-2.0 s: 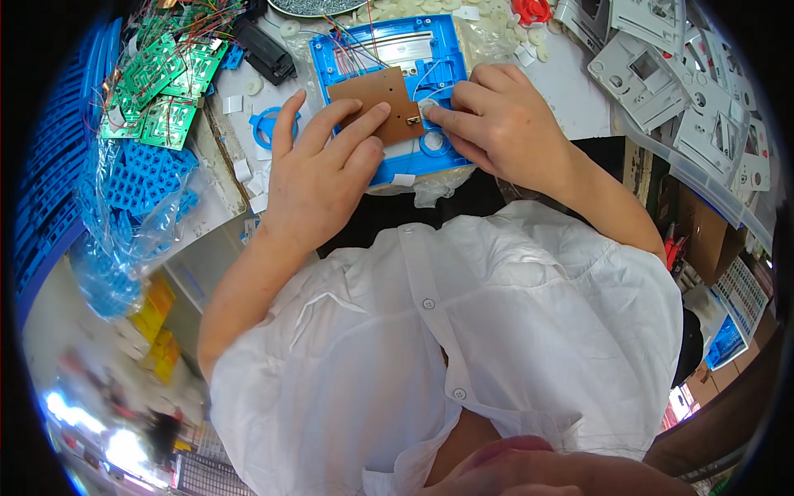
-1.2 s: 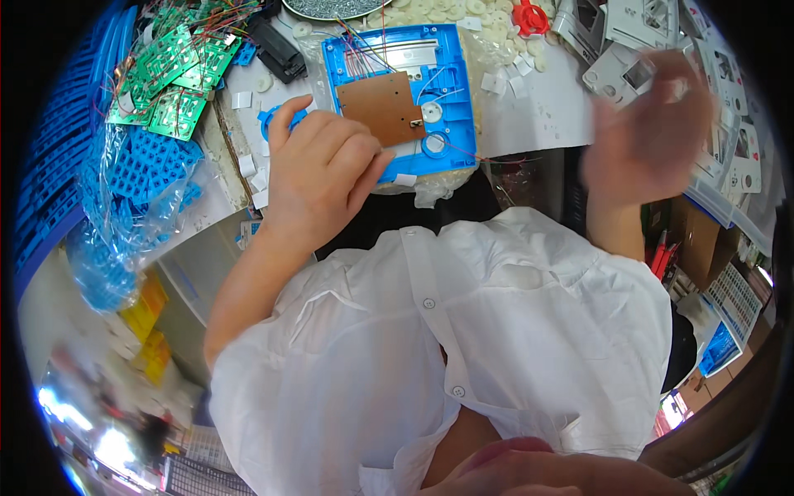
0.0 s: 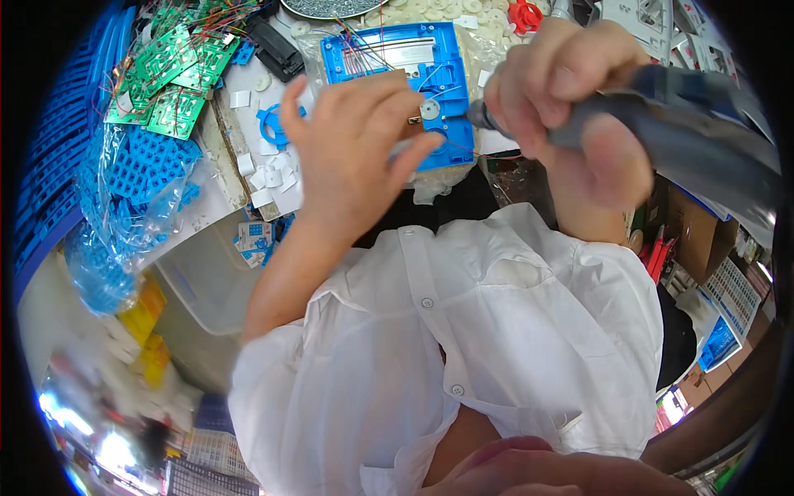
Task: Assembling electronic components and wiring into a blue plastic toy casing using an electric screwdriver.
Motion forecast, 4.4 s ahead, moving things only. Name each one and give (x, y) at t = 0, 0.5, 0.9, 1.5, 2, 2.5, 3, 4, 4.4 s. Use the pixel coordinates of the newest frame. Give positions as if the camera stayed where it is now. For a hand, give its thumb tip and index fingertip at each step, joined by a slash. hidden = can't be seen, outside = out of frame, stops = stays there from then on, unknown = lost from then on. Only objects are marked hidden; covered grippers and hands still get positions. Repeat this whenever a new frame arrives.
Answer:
brown circuit board with wires: (380, 104) (380, 108) (376, 104) (379, 105) (375, 108) (397, 118) (445, 137) (375, 97) (374, 98)
gray electric screwdriver: (651, 136) (612, 113) (585, 125) (650, 64) (659, 44) (664, 28) (669, 13) hidden hidden
left hand: (424, 139)/(419, 116) (390, 143)/(390, 117) (400, 137)/(412, 119) (387, 143)/(405, 122) (375, 149)/(357, 119) (346, 136)/(332, 108) (386, 124)/(395, 79) (319, 145)/(332, 125) (329, 148)/(345, 127)
right hand: (622, 169)/(566, 93) (511, 116)/(492, 82) (458, 122)/(469, 106) (640, 83)/outside (412, 97)/(421, 37) (434, 104)/(421, 66) (485, 132)/(470, 99) (401, 78)/(390, 65) (399, 73)/(394, 63)

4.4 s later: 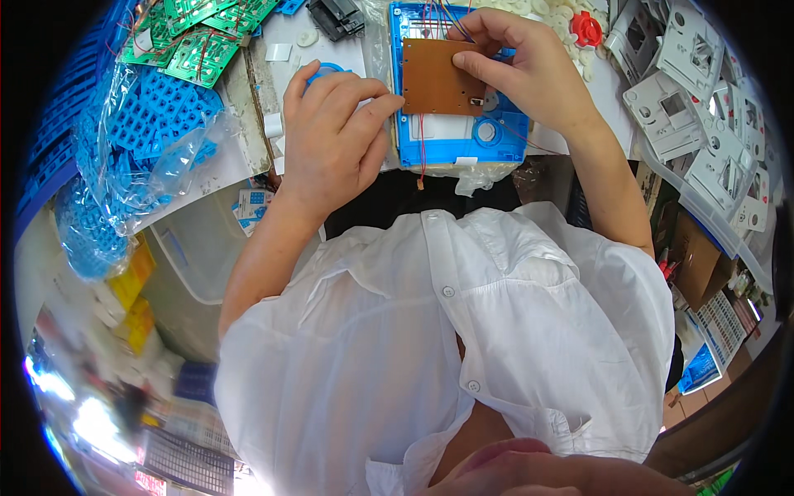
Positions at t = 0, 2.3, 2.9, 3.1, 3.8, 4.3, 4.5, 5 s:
gray electric screwdriver: hidden hidden (703, 103) (692, 97) (703, 85) (667, 79) (626, 112) (594, 152)
left hand: (372, 121)/(397, 101) outside (467, 73)/(477, 65) (475, 81)/(474, 79) outside outside outside (434, 97)/(428, 85)

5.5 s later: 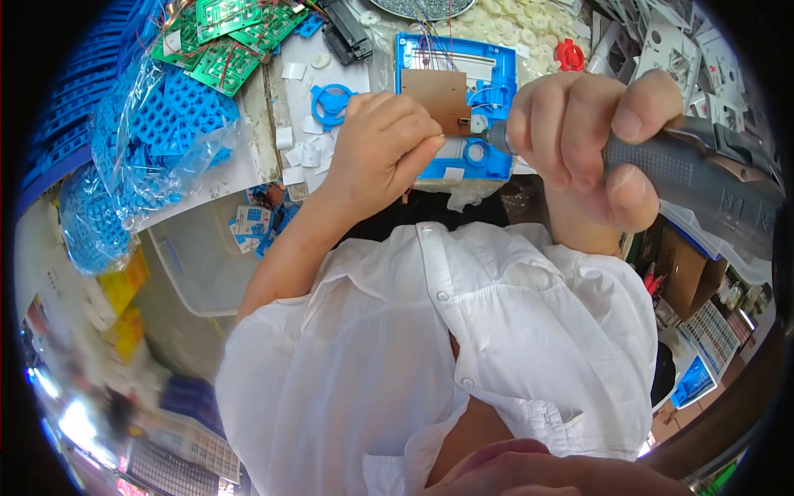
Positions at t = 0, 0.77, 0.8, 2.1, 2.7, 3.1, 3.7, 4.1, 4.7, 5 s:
gray electric screwdriver: (664, 167) (665, 182) (666, 182) (618, 85) (632, 85) (616, 107) (549, 60) (637, 30) hidden hidden
tiny orange circuit board on red wires: (406, 198) (406, 198) (406, 198) (406, 198) (406, 198) (406, 198) (406, 198) (406, 198) (429, 206) (450, 146)
left hand: (433, 142)/(431, 135) (449, 152)/(445, 143) (449, 152)/(446, 143) (429, 132)/(423, 125) (432, 124)/(430, 118) (429, 126)/(421, 118) (433, 142)/(423, 116) (424, 151)/(412, 127) (425, 193)/(432, 191) (450, 172)/(457, 156)
right hand: (631, 208)/(634, 133) (626, 213)/(631, 154) (628, 217)/(633, 155) (500, 65)/(525, 45) (552, 102)/(546, 50) (542, 142)/(535, 77) (412, 81)/(432, 58) (527, 10)/outside (592, 133)/(649, 95) (472, 160)/(459, 130)

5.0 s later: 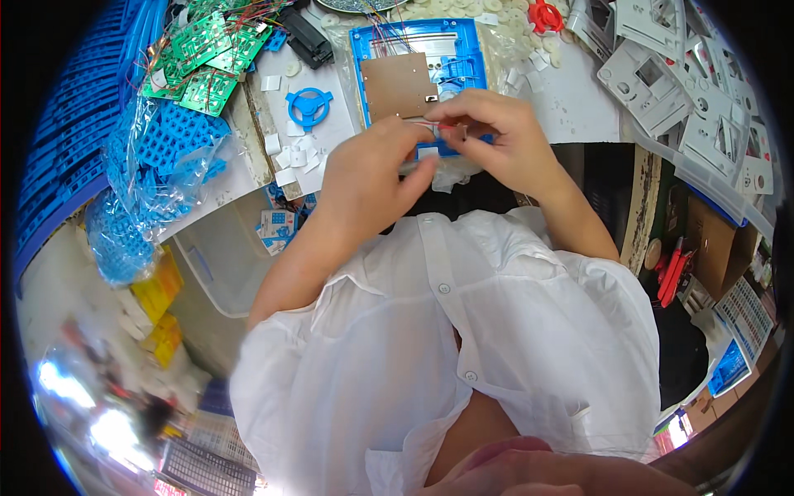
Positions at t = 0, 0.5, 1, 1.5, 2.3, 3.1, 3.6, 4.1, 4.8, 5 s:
tiny orange circuit board on red wires: (422, 128) (395, 142) (401, 139) (415, 135) (413, 146) (413, 150) stops
left hand: (427, 154)/(432, 136) (381, 159)/(391, 150) (405, 152)/(401, 161) (420, 143)/(416, 158) (400, 140)/(414, 163) (402, 143)/(411, 171) (402, 145)/(408, 173) (402, 149)/(405, 171) stops
right hand: (448, 138)/(427, 110) (451, 134)/(438, 119) (419, 149)/(419, 140) (433, 149)/(430, 140) (435, 160)/(429, 150) (440, 170)/(431, 157) (439, 169)/(428, 155) (439, 171)/(428, 158) (436, 172)/(427, 161) (433, 167)/(426, 156)

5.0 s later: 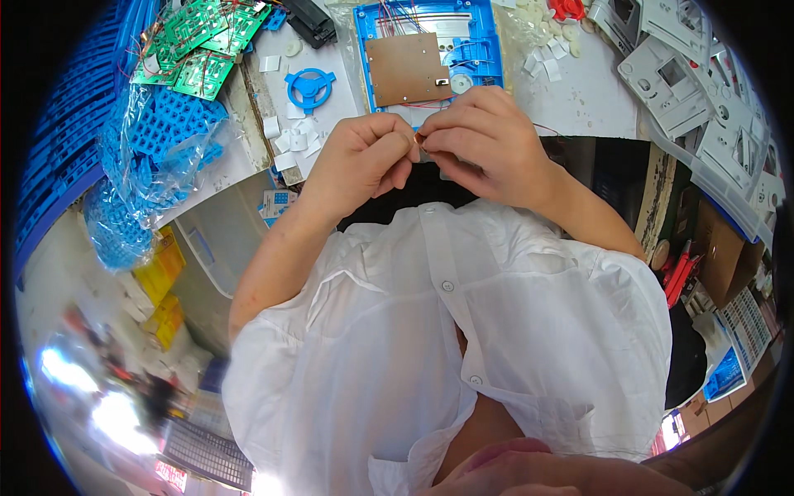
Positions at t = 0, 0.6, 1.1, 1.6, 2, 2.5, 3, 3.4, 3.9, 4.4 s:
tiny orange circuit board on red wires: (419, 140) (423, 141) (424, 148) (432, 147) (438, 153) (443, 157) (436, 152) (433, 128) stops
left hand: (408, 139)/(413, 158) (417, 137)/(425, 157) (419, 141)/(426, 161) (425, 152)/(424, 160) (435, 157)/(434, 156) (437, 162)/(437, 156) (426, 155)/(430, 155) (428, 144)/(429, 138) (429, 138)/(423, 145) (419, 137)/(429, 140)
right hand: (442, 155)/(435, 143) (443, 146)/(439, 138) (440, 155)/(440, 145) (447, 151)/(446, 141) (449, 155)/(454, 146) (450, 156)/(464, 148) (454, 135)/(432, 111) (448, 129)/(435, 118) (439, 129)/(427, 120) (443, 120)/(433, 113)

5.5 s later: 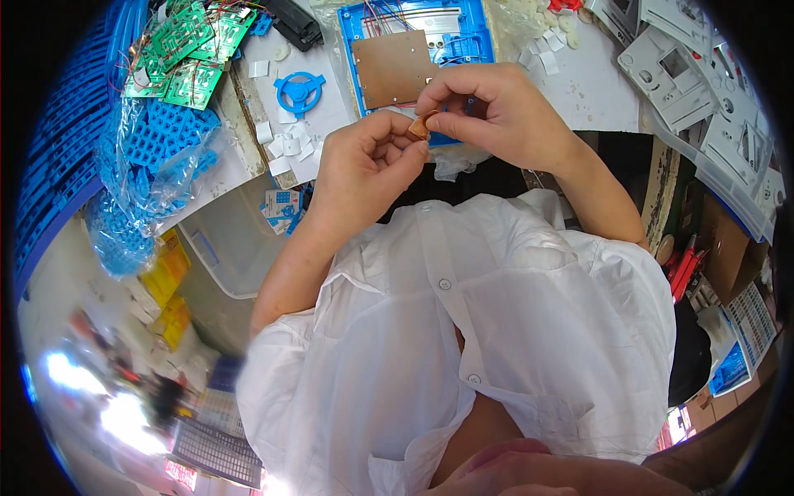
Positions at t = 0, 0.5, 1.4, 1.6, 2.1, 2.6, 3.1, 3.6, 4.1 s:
tiny orange circuit board on red wires: (418, 129) (418, 127) (418, 129) (418, 128) (419, 121) (422, 117) (422, 122) (407, 113) (388, 120)
small white adhesive pad: hidden hidden hidden hidden hidden (425, 120) (418, 119) (402, 103) (386, 113)
left hand: (419, 147)/(420, 140) (421, 144)/(419, 136) (417, 148)/(417, 137) (416, 147)/(416, 138) (419, 137)/(417, 137) (420, 125)/(419, 120) (416, 111)/(407, 90) (327, 114)/(317, 98) (372, 152)/(382, 140)
right hand: (435, 120)/(422, 112) (434, 122)/(421, 114) (434, 121)/(423, 114) (434, 121)/(423, 114) (445, 134)/(429, 115) (444, 121)/(433, 110) (431, 112)/(420, 102) (423, 107)/(420, 97) (402, 124)/(403, 112)

